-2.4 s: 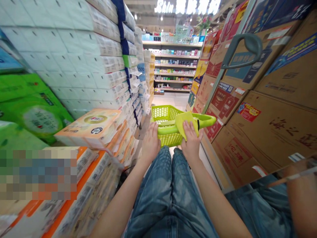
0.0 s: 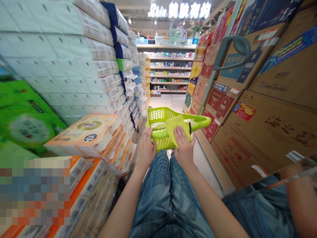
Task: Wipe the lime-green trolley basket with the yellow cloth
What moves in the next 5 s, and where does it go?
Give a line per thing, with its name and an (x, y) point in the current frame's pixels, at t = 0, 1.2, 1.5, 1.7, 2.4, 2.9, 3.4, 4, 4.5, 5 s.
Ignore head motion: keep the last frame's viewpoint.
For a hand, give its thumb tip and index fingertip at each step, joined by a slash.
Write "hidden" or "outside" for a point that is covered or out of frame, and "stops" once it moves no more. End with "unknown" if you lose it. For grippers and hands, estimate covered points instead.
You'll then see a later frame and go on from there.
yellow cloth: (178, 129) (161, 132) (180, 127) (166, 131) (165, 130) (181, 127) (164, 132) (161, 133) (181, 128) (172, 130)
right hand: (179, 145)/(174, 127) (161, 149)/(153, 134) (179, 143)/(176, 126) (165, 146)/(159, 131) (164, 147)/(158, 131) (182, 143)/(177, 126) (166, 148)/(158, 133) (158, 150)/(152, 134) (178, 143)/(174, 126) (176, 144)/(167, 130)

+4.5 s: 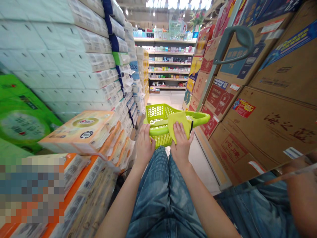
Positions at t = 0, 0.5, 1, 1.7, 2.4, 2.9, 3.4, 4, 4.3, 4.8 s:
yellow cloth: (179, 124) (170, 126) (159, 128) (158, 129) (159, 129) (175, 125) (178, 124) (174, 125) (172, 126) (179, 123)
right hand: (176, 140)/(172, 122) (173, 141)/(165, 126) (155, 143)/(148, 129) (155, 146)/(148, 131) (157, 145)/(150, 131) (172, 141)/(167, 125) (181, 140)/(174, 124) (178, 142)/(170, 125) (171, 143)/(166, 125) (181, 140)/(176, 122)

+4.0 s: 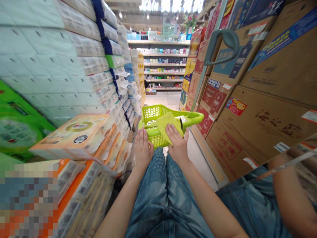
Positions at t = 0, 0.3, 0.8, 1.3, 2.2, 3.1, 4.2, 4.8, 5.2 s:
yellow cloth: (169, 126) (167, 127) (174, 124) (161, 128) (170, 126) (154, 131) (172, 125) (174, 125) (155, 131)
right hand: (173, 142)/(165, 126) (166, 144)/(160, 127) (176, 140)/(170, 123) (166, 145)/(156, 131) (169, 142)/(163, 126) (154, 147)/(147, 132) (173, 142)/(168, 125) (177, 142)/(171, 126) (157, 148)/(148, 134)

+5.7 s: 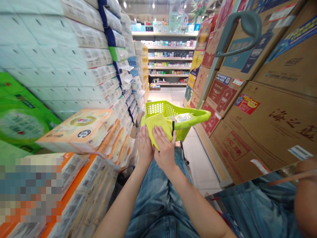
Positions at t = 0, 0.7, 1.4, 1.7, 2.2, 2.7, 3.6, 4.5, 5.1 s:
yellow cloth: (158, 128) (158, 128) (159, 129) (179, 123) (160, 127) (162, 128) (164, 126) (172, 123) (175, 121)
right hand: (159, 144)/(152, 129) (159, 145)/(151, 130) (160, 146)/(152, 132) (179, 140)/(174, 122) (165, 144)/(155, 129) (160, 146)/(155, 128) (169, 144)/(158, 130) (171, 141)/(165, 123) (177, 139)/(170, 121)

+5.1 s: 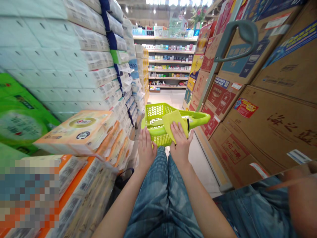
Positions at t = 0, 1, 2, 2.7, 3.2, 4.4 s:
yellow cloth: (175, 124) (158, 131) (180, 125) (166, 128) (174, 125) (176, 126)
right hand: (176, 142)/(170, 124) (160, 150)/(151, 134) (177, 144)/(173, 124) (165, 147)/(158, 129) (174, 145)/(168, 126) (176, 144)/(171, 125)

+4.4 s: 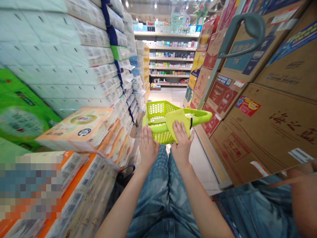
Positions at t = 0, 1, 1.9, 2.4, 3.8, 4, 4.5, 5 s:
yellow cloth: (178, 123) (165, 130) (176, 123) (176, 123) (185, 122) (171, 126) (188, 122) (196, 121)
left hand: (155, 140)/(148, 128) (155, 141)/(148, 128) (155, 140)/(148, 128) (155, 140)/(149, 128) (155, 141)/(155, 126) (160, 139)/(160, 125) stops
right hand: (178, 142)/(172, 122) (171, 147)/(161, 132) (175, 141)/(168, 122) (177, 142)/(172, 124) (180, 138)/(180, 123) (168, 140)/(165, 127) (181, 137)/(182, 122) (191, 135)/(194, 120)

